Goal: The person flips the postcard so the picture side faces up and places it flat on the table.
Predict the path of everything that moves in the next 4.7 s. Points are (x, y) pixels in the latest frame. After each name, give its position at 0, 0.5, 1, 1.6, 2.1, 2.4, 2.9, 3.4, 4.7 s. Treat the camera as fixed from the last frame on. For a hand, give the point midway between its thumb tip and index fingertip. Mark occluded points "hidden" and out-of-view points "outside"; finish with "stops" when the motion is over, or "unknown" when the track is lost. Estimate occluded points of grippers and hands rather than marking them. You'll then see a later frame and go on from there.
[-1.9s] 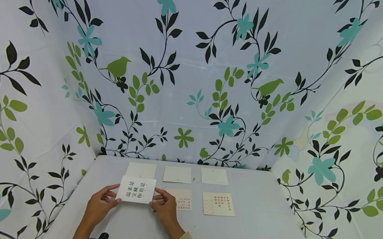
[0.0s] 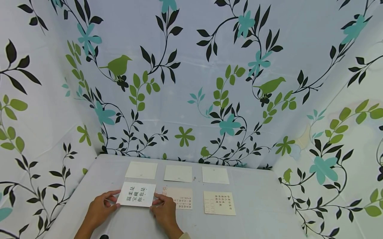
left hand: (117, 197) (117, 198) (116, 199) (116, 198) (116, 193) (117, 190) (119, 185) (121, 180) (123, 173)
right hand: (150, 201) (149, 203) (149, 204) (150, 204) (152, 199) (153, 195) (155, 189) (155, 184) (151, 177)

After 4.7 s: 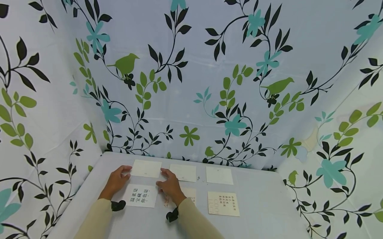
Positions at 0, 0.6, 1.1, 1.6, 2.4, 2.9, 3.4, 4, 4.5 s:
right hand: (156, 175) (153, 175) (157, 173) (159, 174) (159, 172) (159, 172) stops

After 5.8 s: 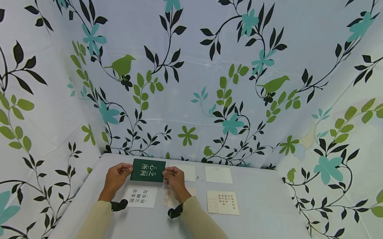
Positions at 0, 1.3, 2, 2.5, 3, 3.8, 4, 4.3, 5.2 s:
left hand: (130, 167) (130, 167) (132, 168) (131, 170) (130, 172) (128, 174) stops
right hand: (161, 170) (161, 171) (160, 171) (161, 171) (160, 173) (160, 176) (159, 176) (158, 178) (157, 179)

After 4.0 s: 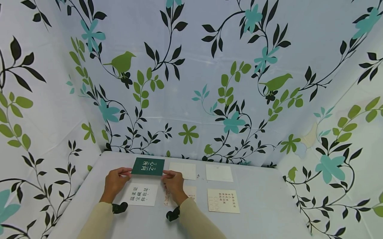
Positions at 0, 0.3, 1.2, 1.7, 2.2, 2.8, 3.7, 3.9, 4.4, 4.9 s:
left hand: (128, 172) (128, 172) (128, 175) (129, 174) (133, 172) (140, 171) (150, 169) (153, 169) (159, 169) (162, 169)
right hand: (160, 175) (159, 176) (157, 177) (157, 177) (160, 176) (166, 173) (176, 171) (178, 171) (183, 171) (188, 172)

